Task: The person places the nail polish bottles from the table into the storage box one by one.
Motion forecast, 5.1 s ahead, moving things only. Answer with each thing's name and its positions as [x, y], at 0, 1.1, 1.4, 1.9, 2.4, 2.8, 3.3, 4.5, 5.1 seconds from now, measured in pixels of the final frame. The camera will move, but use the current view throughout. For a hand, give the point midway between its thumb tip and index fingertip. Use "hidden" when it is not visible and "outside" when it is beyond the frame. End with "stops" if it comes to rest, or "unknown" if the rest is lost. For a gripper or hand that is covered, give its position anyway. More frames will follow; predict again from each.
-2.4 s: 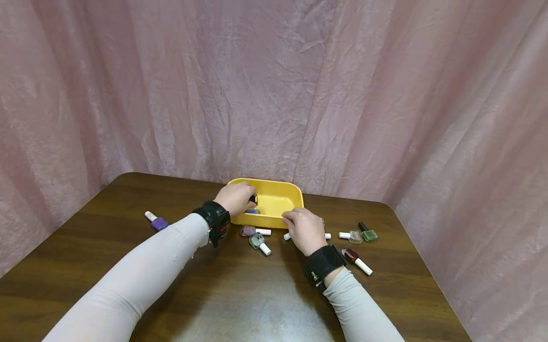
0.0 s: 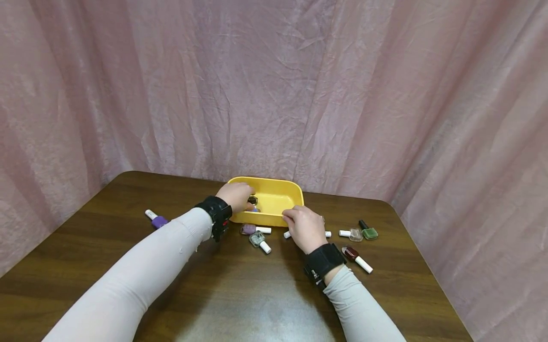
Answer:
left hand: [251, 204] [251, 190] [244, 191] [232, 193] [217, 194] [206, 195] [193, 199] [175, 216] [163, 224]

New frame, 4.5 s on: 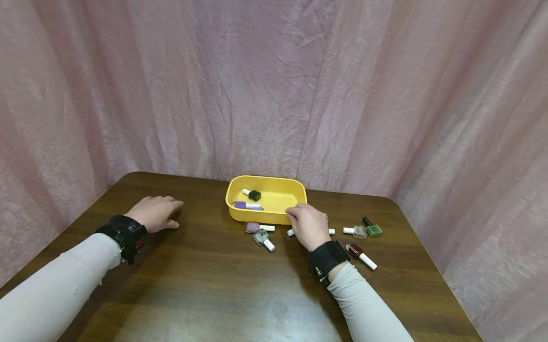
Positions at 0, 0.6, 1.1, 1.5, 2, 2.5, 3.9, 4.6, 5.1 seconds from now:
purple nail polish bottle with white cap: hidden [166, 220] [168, 220] [169, 219] [173, 217] [187, 209] [228, 193] [249, 189] [256, 192]
left hand: [179, 215] [168, 223] [168, 223] [169, 222] [174, 220] [187, 211] [228, 194] [249, 192] [256, 195]

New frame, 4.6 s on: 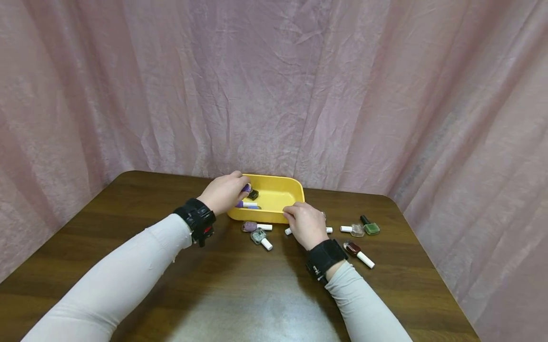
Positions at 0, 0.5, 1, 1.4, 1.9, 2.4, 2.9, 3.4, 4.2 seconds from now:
purple nail polish bottle with white cap: [246, 188] [253, 191] [252, 196] [251, 200] [250, 201] [250, 202] [251, 203] stops
left hand: [246, 190] [253, 194] [252, 199] [252, 203] [250, 204] [250, 205] [249, 205] [252, 201] unknown

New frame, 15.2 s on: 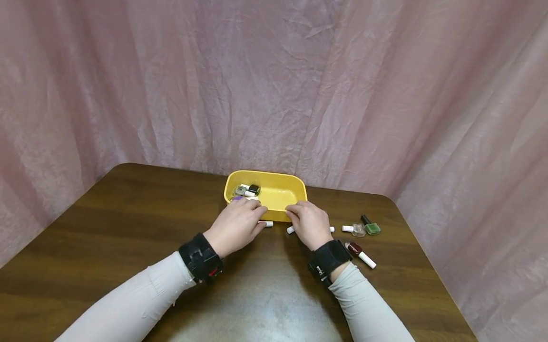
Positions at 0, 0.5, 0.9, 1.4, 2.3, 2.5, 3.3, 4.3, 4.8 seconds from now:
mauve nail polish bottle with white cap: [267, 224] [267, 224] [267, 224] [267, 224] [257, 228] [258, 228] [254, 233] [259, 234] [266, 229]
left hand: [263, 218] [265, 227] [260, 230] [258, 230] [255, 234] [254, 235] [251, 235] [255, 235] [258, 231]

